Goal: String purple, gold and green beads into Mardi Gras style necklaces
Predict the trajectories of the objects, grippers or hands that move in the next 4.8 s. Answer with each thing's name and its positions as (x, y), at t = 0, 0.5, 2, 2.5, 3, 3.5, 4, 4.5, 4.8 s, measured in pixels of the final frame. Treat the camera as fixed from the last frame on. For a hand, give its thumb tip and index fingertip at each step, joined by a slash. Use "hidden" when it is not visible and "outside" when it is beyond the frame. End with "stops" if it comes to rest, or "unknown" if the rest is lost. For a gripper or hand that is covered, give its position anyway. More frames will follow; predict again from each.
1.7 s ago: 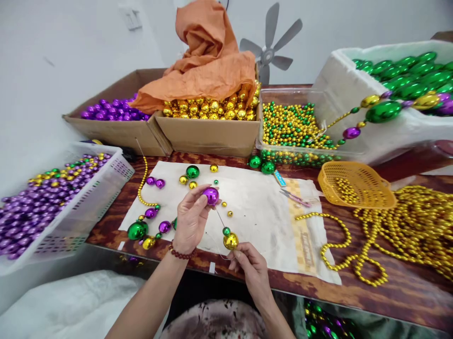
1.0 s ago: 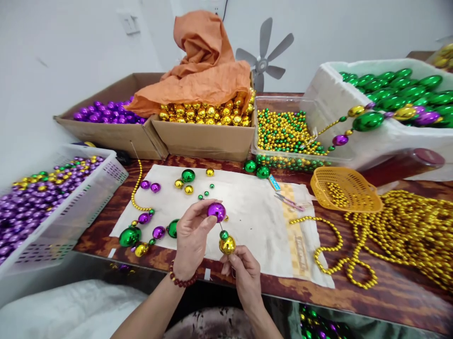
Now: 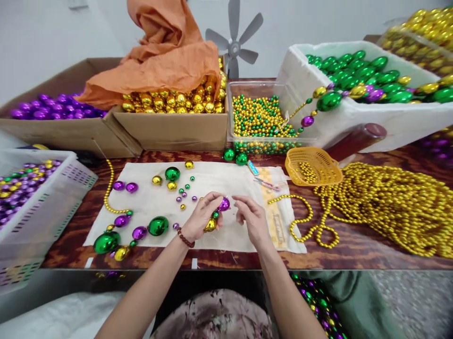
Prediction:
long beading needle: (230, 199) (246, 199) (313, 211) (242, 212) (245, 210) (227, 218) (228, 221) (230, 217) (228, 210)
unfinished bead necklace: (123, 245) (123, 245) (116, 256) (129, 245) stops
purple bead: (224, 204) (230, 210) (198, 220) stops
gold bead: (210, 225) (209, 224) hidden (178, 232) stops
small green bead: (215, 216) (218, 216) hidden (189, 224) stops
small gold bead: (202, 200) (202, 200) (202, 200) (202, 200) (203, 199) (213, 194) (214, 196) (228, 214) (231, 224)
left hand: (225, 196)/(226, 198) (235, 204)/(235, 206) (200, 220)/(202, 211) (192, 185)/(193, 184) (203, 199)/(204, 198) (212, 192)/(218, 190) (214, 194)/(217, 193) (209, 195)/(209, 188) (173, 172)/(166, 164)
right hand: (235, 204)/(231, 203) (243, 200)/(240, 198) (299, 224)/(298, 218) (244, 232)/(241, 232) (247, 231)/(243, 232) (238, 235)/(232, 237) (239, 237)/(232, 238) (238, 233)/(232, 234) (234, 233)/(230, 232)

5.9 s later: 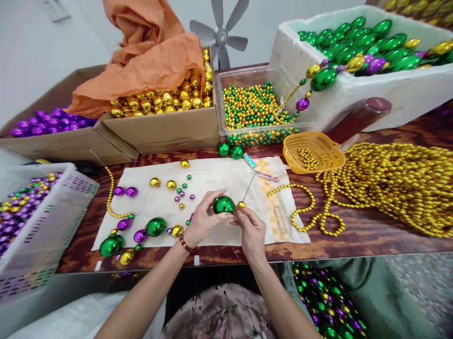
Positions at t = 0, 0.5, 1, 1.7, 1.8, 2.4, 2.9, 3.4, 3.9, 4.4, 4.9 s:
long beading needle: (248, 188) (247, 196) (220, 209) (218, 216) (218, 217) (218, 212) (219, 193) (222, 193) (218, 194) (218, 196) (214, 202)
small gold bead: (241, 205) (242, 214) (227, 224) (225, 228) (225, 229) (221, 220) (227, 217) (232, 217) (231, 218) (231, 219) (233, 225)
large green bead: (224, 206) (223, 206) (200, 182) (197, 181) (197, 182) (207, 194) (220, 202) (228, 206) (225, 206) (225, 208) (224, 214)
small light purple bead: hidden hidden hidden hidden hidden hidden (176, 199) (176, 199) (176, 199) (184, 188) (198, 186)
left hand: (231, 213)/(225, 193) (226, 206)/(223, 193) (189, 178)/(196, 173) (187, 176)/(193, 170) (187, 176)/(194, 170) (202, 193)/(204, 179) (219, 205)/(219, 190) (173, 192)/(178, 189) (175, 192)/(177, 186) (187, 191)/(184, 190) (197, 185)/(202, 182)
right hand: (238, 211)/(237, 208) (239, 223)/(241, 220) (230, 232)/(227, 231) (230, 235)/(226, 237) (229, 236)/(226, 237) (225, 225)/(221, 228) (229, 224)/(229, 224) (233, 221)/(234, 224) (233, 222)/(233, 225) (233, 223)/(232, 228) (236, 228)/(235, 235)

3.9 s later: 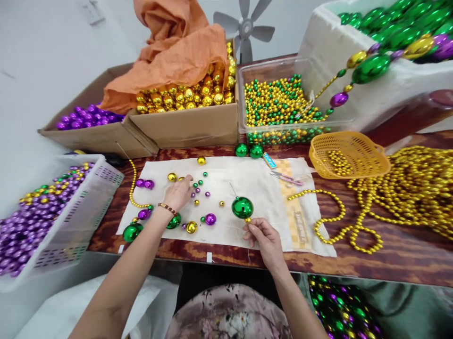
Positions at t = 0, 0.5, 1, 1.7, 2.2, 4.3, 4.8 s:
long beading needle: (236, 194) (235, 196) (231, 201) (231, 202) (247, 207) hidden hidden
unfinished bead necklace: (138, 233) (138, 233) (138, 233) (138, 233) (138, 233) (151, 234) (186, 256)
gold bead: (191, 227) (191, 227) (191, 227) (191, 227) (191, 227) (191, 227) (211, 239)
small green bead: (202, 219) (202, 219) (202, 219) (202, 219) (202, 219) (202, 219) (221, 232)
small light purple bead: (193, 195) (202, 185) (217, 185) (220, 186) (248, 194) hidden hidden
left hand: (192, 188)/(194, 182) (205, 188)/(201, 186) (216, 183)/(221, 180) (220, 185)/(223, 181) (249, 187)/(250, 188) (260, 224)/(257, 222) (313, 231)/(312, 233)
right hand: (250, 224)/(250, 227) (250, 225)/(249, 230) (254, 232)/(252, 238) (252, 232)/(251, 239) (249, 226)/(248, 229) unknown

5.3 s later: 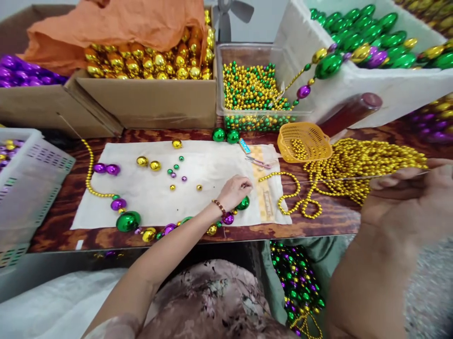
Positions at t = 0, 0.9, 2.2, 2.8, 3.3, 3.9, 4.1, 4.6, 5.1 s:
long beading needle: hidden (259, 59) (213, 156) (204, 168) (198, 171) (200, 170) (203, 173) (203, 144) (200, 152)
unfinished bead necklace: (170, 230) (189, 225) stops
gold bead: (142, 162) (142, 162) (135, 158) (182, 147) (178, 135) (181, 141) (193, 154) (211, 164) (208, 169)
left hand: (248, 188)/(252, 190) (223, 191)/(226, 195) (143, 157)/(138, 153) (179, 145)/(182, 138) (172, 135)/(175, 128) (179, 143)/(177, 135) (193, 154)/(190, 147) (164, 165)/(169, 164) (167, 173)/(172, 172)

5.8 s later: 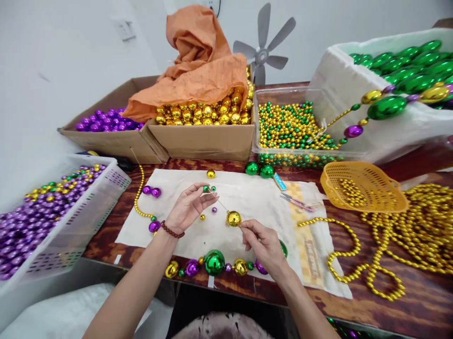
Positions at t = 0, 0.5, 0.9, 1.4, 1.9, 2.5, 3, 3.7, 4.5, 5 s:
long beading needle: (223, 206) (224, 196) (236, 185) (235, 185) (223, 203) (222, 203) (227, 205) (239, 184) (237, 185) (233, 183)
gold bead: (234, 218) (236, 215) (242, 209) (238, 211) (235, 222) (234, 222) (233, 217) (247, 215) stops
small green bead: (206, 189) (230, 204) (239, 196) (236, 198) (228, 210) (227, 211) (226, 205) (244, 203) stops
purple bead: (156, 192) (156, 192) (157, 192) (180, 189) (205, 181) (207, 180) (218, 195) (242, 193) (240, 192) (238, 192)
left hand: (205, 189)/(208, 185) (203, 190)/(207, 187) (159, 192)/(156, 188) (180, 185)/(180, 183) (202, 177)/(208, 173) (203, 174)/(209, 173) (215, 189)/(220, 182) (215, 197)/(218, 196) (215, 210)/(215, 212) (215, 205)/(217, 205)
right hand: (243, 229)/(237, 230) (243, 223)/(241, 228) (246, 220)/(246, 222) (240, 224)/(240, 224) (243, 233)/(239, 236) (242, 234)/(238, 237) (239, 227)/(235, 231) (250, 221)/(248, 228) stops

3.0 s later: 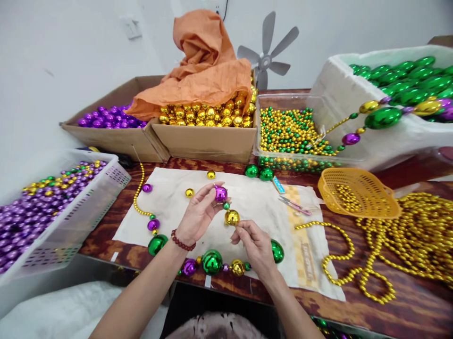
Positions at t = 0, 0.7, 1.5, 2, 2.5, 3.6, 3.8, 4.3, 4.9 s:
long beading needle: (226, 206) (240, 186) (237, 187) (234, 184) (234, 184) (217, 193) (222, 190) (233, 188) (223, 190)
gold bead: (232, 218) (247, 216) (246, 215) (244, 215) (245, 215) (237, 222) (240, 219) (246, 218) (237, 219)
small green bead: (226, 205) (244, 204) (243, 204) (241, 204) (242, 204) (230, 210) (233, 208) (241, 206) (232, 208)
purple bead: (220, 195) (243, 194) (241, 194) (238, 193) (239, 193) (223, 201) (228, 198) (234, 196) (224, 198)
small gold bead: (227, 223) (227, 223) (227, 223) (227, 223) (228, 214) (206, 181) (207, 183) outside hidden
left hand: (217, 189)/(222, 183) (215, 197)/(219, 197) (214, 210)/(214, 212) (215, 206)/(217, 206) (229, 216)/(230, 216) (206, 183)/(207, 175) (206, 186)/(207, 178) (177, 337)/(189, 333) (166, 278)/(167, 286)
right hand: (238, 228)/(234, 232) (249, 222)/(246, 229) (250, 222)/(247, 229) (249, 222)/(246, 228) (249, 223)/(247, 229) (243, 228)/(242, 237) (246, 227)/(244, 234) (247, 228)/(248, 232) (241, 228)/(242, 234)

